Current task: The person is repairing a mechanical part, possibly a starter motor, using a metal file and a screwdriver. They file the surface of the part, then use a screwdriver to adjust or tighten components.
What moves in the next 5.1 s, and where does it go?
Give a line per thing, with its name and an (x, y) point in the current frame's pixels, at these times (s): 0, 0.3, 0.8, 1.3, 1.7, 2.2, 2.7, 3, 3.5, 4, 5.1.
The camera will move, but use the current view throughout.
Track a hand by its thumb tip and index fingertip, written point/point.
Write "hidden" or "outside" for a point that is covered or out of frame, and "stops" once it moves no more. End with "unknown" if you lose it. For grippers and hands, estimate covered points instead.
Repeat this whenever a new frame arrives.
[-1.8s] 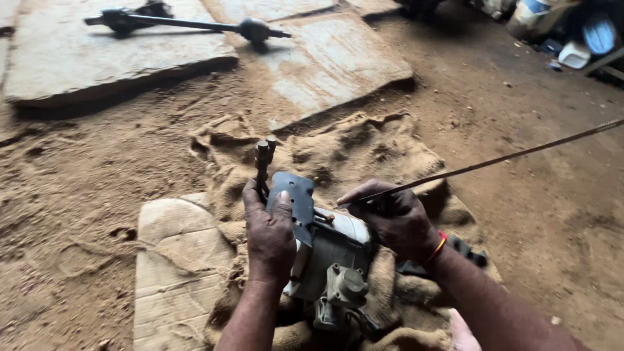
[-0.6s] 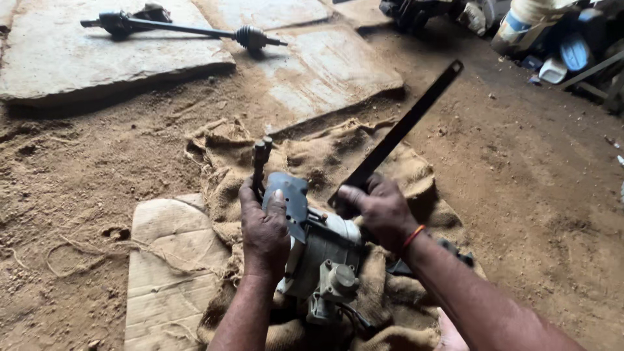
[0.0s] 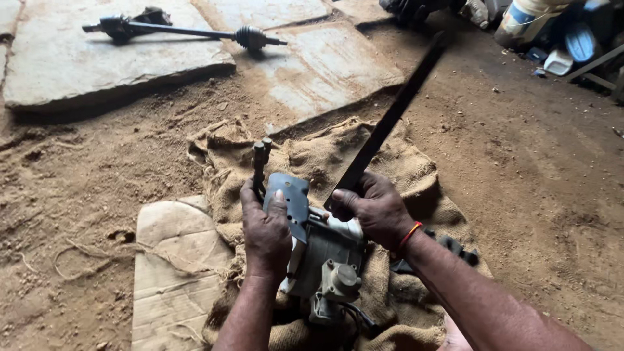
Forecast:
long flat metal saw blade: (387, 121) (354, 131) (379, 110) (424, 141) (422, 236) (399, 127) (361, 139) (407, 129) (474, 276) (436, 330) (481, 292)
grey metal motor assembly with bracket: (320, 253) (317, 253) (317, 250) (315, 250) (312, 250) (316, 252) (313, 251) (313, 250) (316, 251) (316, 247) (306, 249)
left hand: (276, 188)/(261, 170) (276, 188)/(262, 170) (270, 192)/(261, 178) (272, 189)/(264, 180) (271, 188)/(260, 175) (272, 187)/(256, 172) (270, 190)/(256, 177) (269, 189)/(254, 174) (272, 187)/(255, 171) (271, 192)/(262, 179) (253, 197)/(237, 181)
right hand: (336, 192)/(334, 191) (329, 204)/(327, 201) (326, 196)/(328, 192) (332, 195)/(331, 196) (326, 214)/(333, 211) (326, 197)/(326, 203) (330, 192)/(334, 195) (337, 192)/(333, 194) (368, 261)/(366, 251) (375, 277)/(370, 270) (371, 244)/(372, 237)

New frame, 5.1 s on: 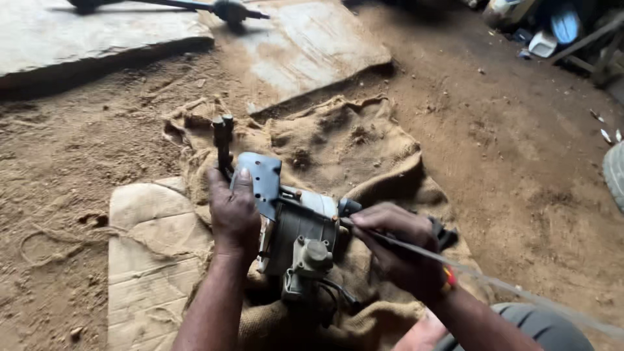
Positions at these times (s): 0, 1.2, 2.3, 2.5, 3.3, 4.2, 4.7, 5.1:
long flat metal saw blade: (463, 270) (483, 234) (471, 222) (465, 229) (456, 236) (429, 332) (440, 219) (461, 259)
grey metal motor assembly with bracket: (295, 232) (298, 241) (303, 236) (303, 236) (305, 233) (309, 234) (306, 233) (297, 243)
left hand: (242, 179)/(225, 164) (248, 180)/(239, 165) (256, 173)/(249, 160) (255, 172)/(247, 161) (260, 173)/(245, 159) (256, 168)/(236, 155) (265, 172)/(254, 157) (263, 165)/(250, 143)
right hand: (359, 225)/(360, 218) (373, 247)/(376, 241) (368, 238)/(364, 224) (367, 243)/(362, 231) (337, 247)/(337, 238) (337, 272)/(335, 258) (325, 244)/(325, 235) (327, 251)/(326, 246)

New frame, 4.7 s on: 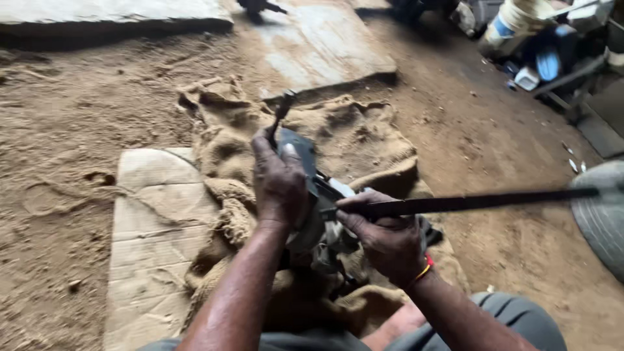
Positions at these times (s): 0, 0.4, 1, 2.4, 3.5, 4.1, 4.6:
long flat metal saw blade: (453, 204) (470, 240) (489, 248) (432, 299) (414, 299) (453, 281) (401, 285)
grey metal motor assembly with bracket: (318, 211) (318, 214) (327, 215) (310, 213) (302, 215) (321, 215) (322, 203)
left hand: (287, 147)/(275, 132) (295, 136)/(286, 114) (300, 150)/(273, 128) (267, 143)/(241, 135) (252, 148)/(244, 133) (292, 169)/(288, 153) (298, 187)/(308, 184)
right hand: (341, 219)/(342, 211) (343, 226)/(343, 221) (347, 230)/(347, 225) (352, 249)/(353, 240) (345, 247)/(335, 232) (384, 245)/(387, 234) (364, 253)/(355, 237)

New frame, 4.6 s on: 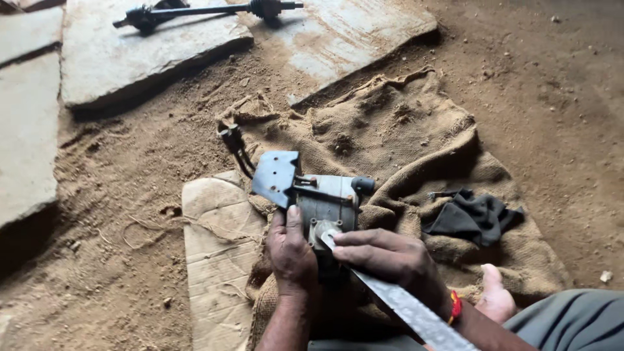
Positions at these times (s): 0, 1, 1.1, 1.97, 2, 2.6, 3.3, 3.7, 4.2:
long flat metal saw blade: (400, 302) (405, 313) (422, 311) (413, 314) (410, 308) (392, 319) (430, 162) (426, 159) (423, 162)
grey metal motor assembly with bracket: (320, 216) (307, 223) (322, 222) (309, 216) (302, 212) (313, 220) (301, 228) (305, 225) (301, 230)
left hand: (290, 207)/(305, 199) (272, 217)/(292, 216) (273, 215)/(293, 213) (268, 216)/(287, 214) (270, 216)/(288, 217) (290, 221)/(283, 205) (260, 215)/(285, 211) (259, 214)/(285, 212) (259, 216)/(288, 216)
right hand: (356, 269)/(343, 254) (346, 276)/(326, 252) (349, 284)/(329, 254) (327, 265)/(311, 249) (329, 268)/(311, 249) (359, 280)/(343, 267) (333, 215)/(330, 216) (328, 221)/(325, 223) (332, 219)/(326, 220)

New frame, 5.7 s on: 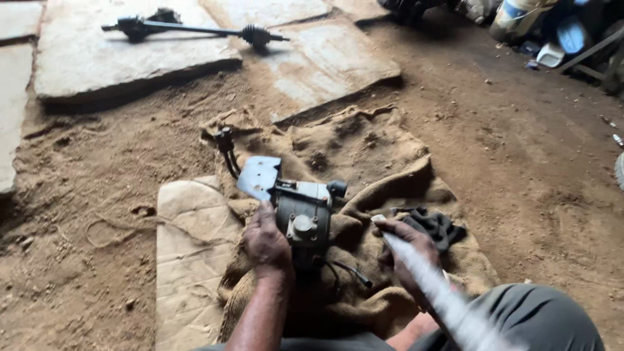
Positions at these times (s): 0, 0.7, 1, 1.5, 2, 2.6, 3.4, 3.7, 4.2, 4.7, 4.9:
long flat metal saw blade: (434, 290) (407, 272) (428, 273) (387, 267) hidden hidden hidden hidden hidden hidden hidden
grey metal motor assembly with bracket: (300, 214) (301, 208) (302, 211) (303, 212) (297, 216) (306, 213) (304, 213) (310, 213) (296, 210) (282, 210) (298, 209)
right hand: (386, 243)/(380, 223) (397, 208)/(398, 193) (351, 222)/(350, 204) (326, 237)/(325, 222) (319, 226)/(318, 215) (320, 225)/(321, 214) (319, 228)/(320, 216) (320, 225)/(322, 211) (311, 229)/(314, 219) (301, 225)/(298, 211) (302, 234)/(304, 224)

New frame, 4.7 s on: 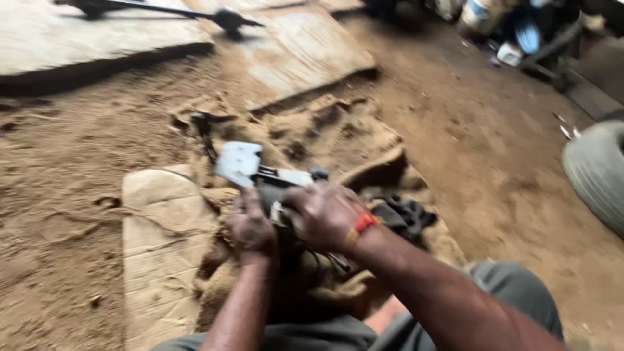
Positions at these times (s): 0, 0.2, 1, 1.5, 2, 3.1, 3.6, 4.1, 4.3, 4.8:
long flat metal saw blade: hidden hidden (393, 239) (390, 232) (400, 240) (432, 206) stops
grey metal motor assembly with bracket: (278, 200) (294, 199) (289, 198) (293, 198) (300, 199) (295, 193) stops
dark cloth rag: (403, 216) (403, 216) (403, 216) (403, 216) (403, 216) (413, 211) (361, 185) (310, 178) (300, 180) (343, 187)
left hand: (258, 185)/(276, 190) (268, 186)/(278, 189) (263, 187)/(278, 191) (270, 195)/(265, 179) (261, 190)/(274, 190) (256, 182)/(270, 177) (258, 183)/(279, 186) (258, 188)/(278, 189) (269, 187)/(283, 185) (268, 181)/(276, 186)
right hand: (300, 211)/(297, 199) (301, 221)/(302, 212) (307, 202)/(310, 192) (303, 207)/(308, 203) (294, 203)/(304, 198) (392, 222)/(401, 207) (368, 173)/(360, 172) (295, 194)/(295, 193) (291, 188)/(297, 193) (341, 149)/(347, 146)

